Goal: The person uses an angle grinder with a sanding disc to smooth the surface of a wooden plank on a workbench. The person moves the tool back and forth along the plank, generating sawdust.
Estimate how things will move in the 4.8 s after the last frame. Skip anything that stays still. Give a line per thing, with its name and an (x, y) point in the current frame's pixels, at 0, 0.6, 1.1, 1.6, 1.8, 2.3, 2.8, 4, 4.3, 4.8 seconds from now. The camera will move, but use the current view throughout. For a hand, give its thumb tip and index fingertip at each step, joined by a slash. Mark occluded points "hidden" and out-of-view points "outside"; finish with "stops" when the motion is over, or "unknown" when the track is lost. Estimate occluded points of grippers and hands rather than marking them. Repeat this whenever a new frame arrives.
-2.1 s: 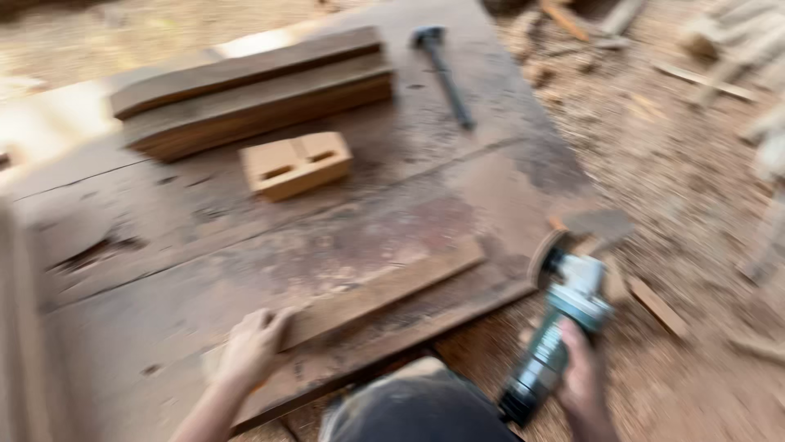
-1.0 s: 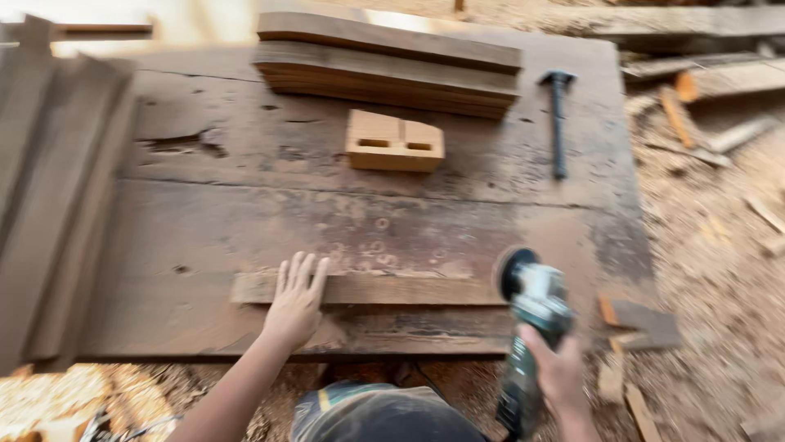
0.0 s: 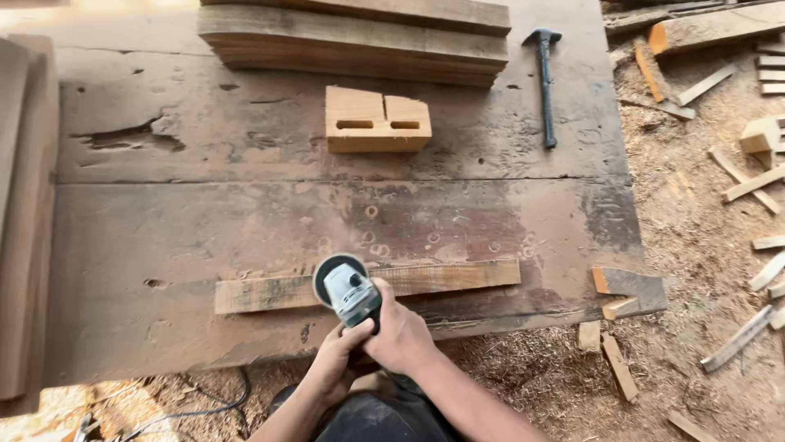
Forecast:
angle grinder with sanding disc: (358, 307) (440, 311) (480, 302) (515, 304) (534, 306) (537, 318) (544, 303) (530, 309) (488, 299) (411, 303)
left hand: (368, 322)/(374, 318) (457, 328)/(456, 326) (497, 323)/(492, 328) (531, 322)/(521, 335) (550, 324)/(536, 334) (551, 339)/(536, 347) (555, 324)/(539, 331) (543, 328)/(530, 333) (502, 321)/(495, 325) (424, 324)/(425, 324)
right hand: (368, 333)/(381, 276) (442, 335)/(462, 289) (484, 327)/(506, 287) (516, 325)/(540, 292) (529, 324)/(557, 294) (533, 338)/(562, 311) (542, 322)/(570, 298) (528, 327)/(555, 300) (495, 324)/(517, 289) (422, 330)/(436, 283)

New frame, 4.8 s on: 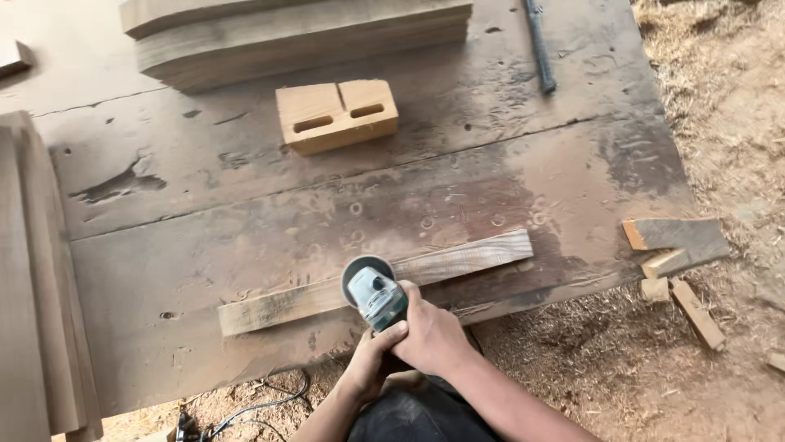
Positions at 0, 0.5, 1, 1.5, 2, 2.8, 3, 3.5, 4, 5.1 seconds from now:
angle grinder with sanding disc: (384, 307) (350, 322) (412, 307) (465, 295) (504, 292) (352, 320) (298, 336) (364, 313) (391, 305) (478, 281)
left hand: (401, 326)/(407, 322) (372, 338)/(384, 326) (430, 326)/(440, 318) (484, 315)/(489, 312) (524, 312)/(523, 318) (367, 339)/(373, 325) (322, 351)/(336, 339) (378, 331)/(392, 319) (409, 324)/(420, 317) (495, 300)/(500, 300)
right hand: (395, 335)/(405, 281) (369, 351)/(373, 291) (423, 340)/(434, 281) (472, 329)/(488, 271) (509, 320)/(527, 270) (366, 348)/(367, 289) (316, 362)/(319, 302) (367, 341)/(377, 284) (395, 334)/(406, 278) (479, 310)/(499, 261)

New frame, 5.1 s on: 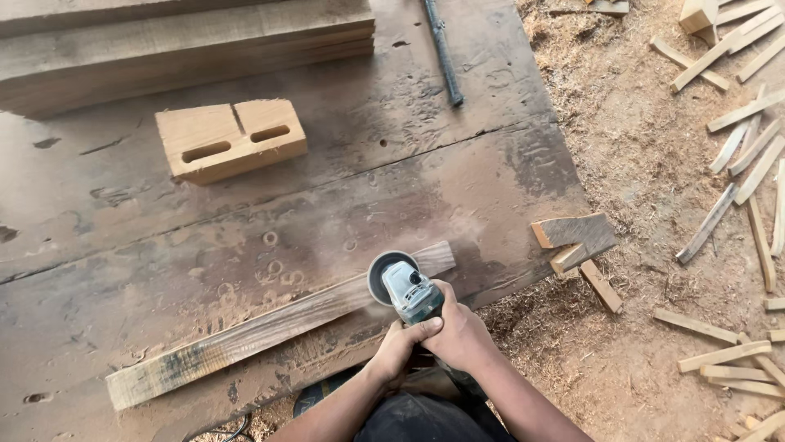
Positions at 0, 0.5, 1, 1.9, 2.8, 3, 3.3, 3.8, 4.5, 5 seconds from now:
angle grinder with sanding disc: (418, 302) (449, 294) (472, 291) (450, 299) (303, 366) (274, 376) (225, 388) (314, 364) (358, 341) (392, 324)
left hand: (436, 322)/(440, 318) (466, 313)/(465, 316) (488, 308)/(485, 312) (461, 319)/(461, 312) (317, 392)/(333, 375) (287, 404)/(307, 388) (249, 411)/(272, 398) (329, 391)/(347, 380) (376, 363)/(386, 352) (410, 348)/(417, 343)
right hand: (421, 332)/(437, 280) (449, 321)/(467, 275) (467, 313)/(488, 274) (444, 324)/(466, 278) (307, 398)/(325, 340) (273, 415)/(294, 350) (235, 430)/(254, 359) (308, 401)/(333, 340) (355, 375)/(376, 314) (390, 359)/(410, 300)

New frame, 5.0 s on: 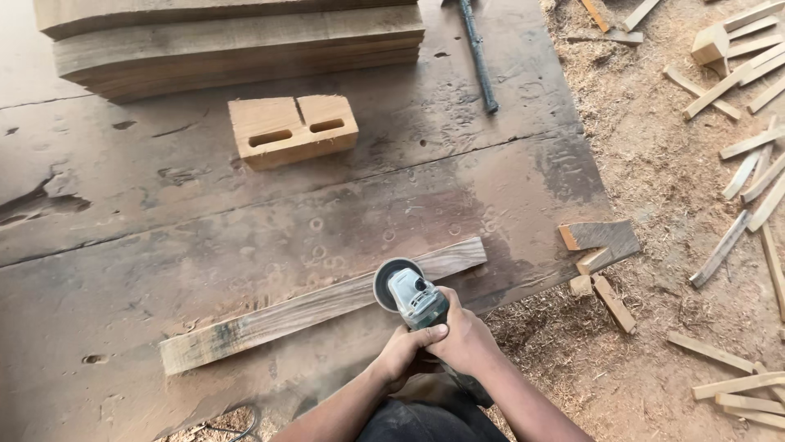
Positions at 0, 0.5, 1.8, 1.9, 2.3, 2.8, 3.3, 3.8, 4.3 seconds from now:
angle grinder with sanding disc: (423, 308) (469, 298) (365, 325) (381, 317) (421, 304) (474, 291) (417, 301) (278, 357) (356, 328)
left hand: (442, 329)/(445, 329) (487, 317)/(484, 320) (385, 344)/(394, 333) (402, 339)/(411, 330) (441, 324)/(444, 323) (493, 309)/(492, 310) (435, 323)/(435, 324) (300, 372)/(316, 353) (371, 354)/(383, 344)
right hand: (422, 339)/(440, 287) (470, 326)/(486, 280) (369, 356)/(377, 296) (386, 350)/(396, 291) (421, 334)/(435, 281) (476, 318)/(492, 274) (423, 333)/(440, 284) (291, 389)/(296, 320) (366, 361)/(376, 304)

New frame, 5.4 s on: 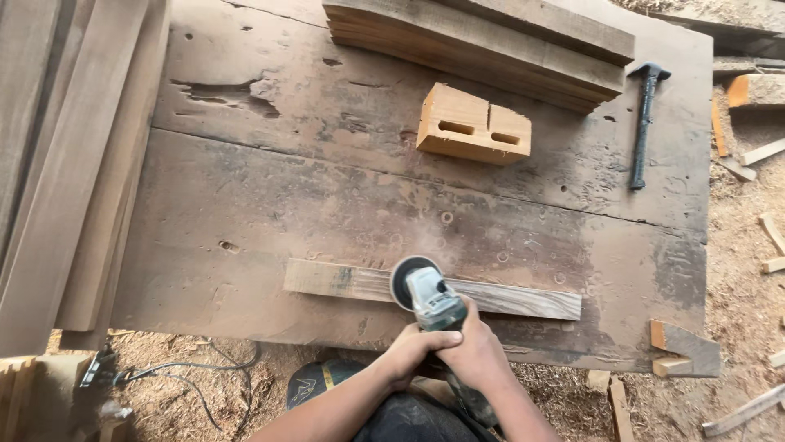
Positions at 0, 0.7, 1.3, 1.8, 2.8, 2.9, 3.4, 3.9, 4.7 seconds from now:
angle grinder with sanding disc: (438, 311) (393, 301) (462, 320) (545, 335) (467, 308) (486, 315) (559, 329) (574, 328) (565, 327)
left hand: (452, 336)/(455, 333) (412, 329)/(416, 327) (480, 347)/(481, 345) (562, 360)/(551, 359) (473, 334)/(471, 331) (491, 340)/(486, 337) (575, 358)/(562, 354) (587, 356)/(569, 353) (582, 357)/(560, 353)
right hand: (438, 340)/(462, 295) (398, 335)/(422, 286) (457, 349)/(484, 304) (537, 360)/(563, 327) (482, 338)/(501, 302) (498, 343)/(518, 308) (560, 357)/(581, 326) (576, 356)/(595, 328) (566, 349)/(584, 330)

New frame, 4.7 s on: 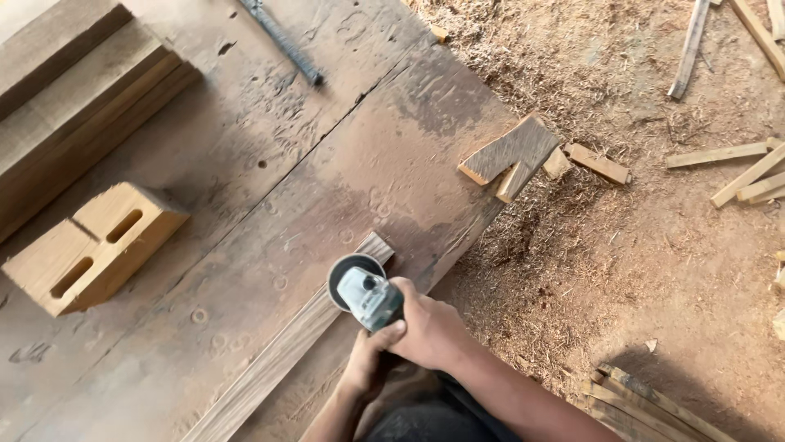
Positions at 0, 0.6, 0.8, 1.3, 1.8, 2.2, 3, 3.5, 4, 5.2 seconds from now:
angle grinder with sanding disc: (377, 302) (402, 291) (393, 304) (364, 302) (369, 321) (388, 310) (243, 440) (233, 436) (352, 331) (389, 290)
left hand: (402, 323)/(409, 310) (422, 316)/(426, 310) (413, 332)/(418, 320) (385, 330)/(395, 315) (392, 343)/(401, 328) (408, 336)/(416, 326) outside/(294, 429) outside/(289, 421) (379, 353)/(391, 346) (411, 318)/(422, 311)
right hand: (387, 330)/(402, 276) (404, 322)/(424, 273) (397, 340)/(416, 284) (375, 335)/(393, 282) (381, 352)/(402, 292) (394, 346)/(413, 290) outside/(258, 411) outside/(251, 408) (367, 366)/(370, 307) (395, 325)/(410, 271)

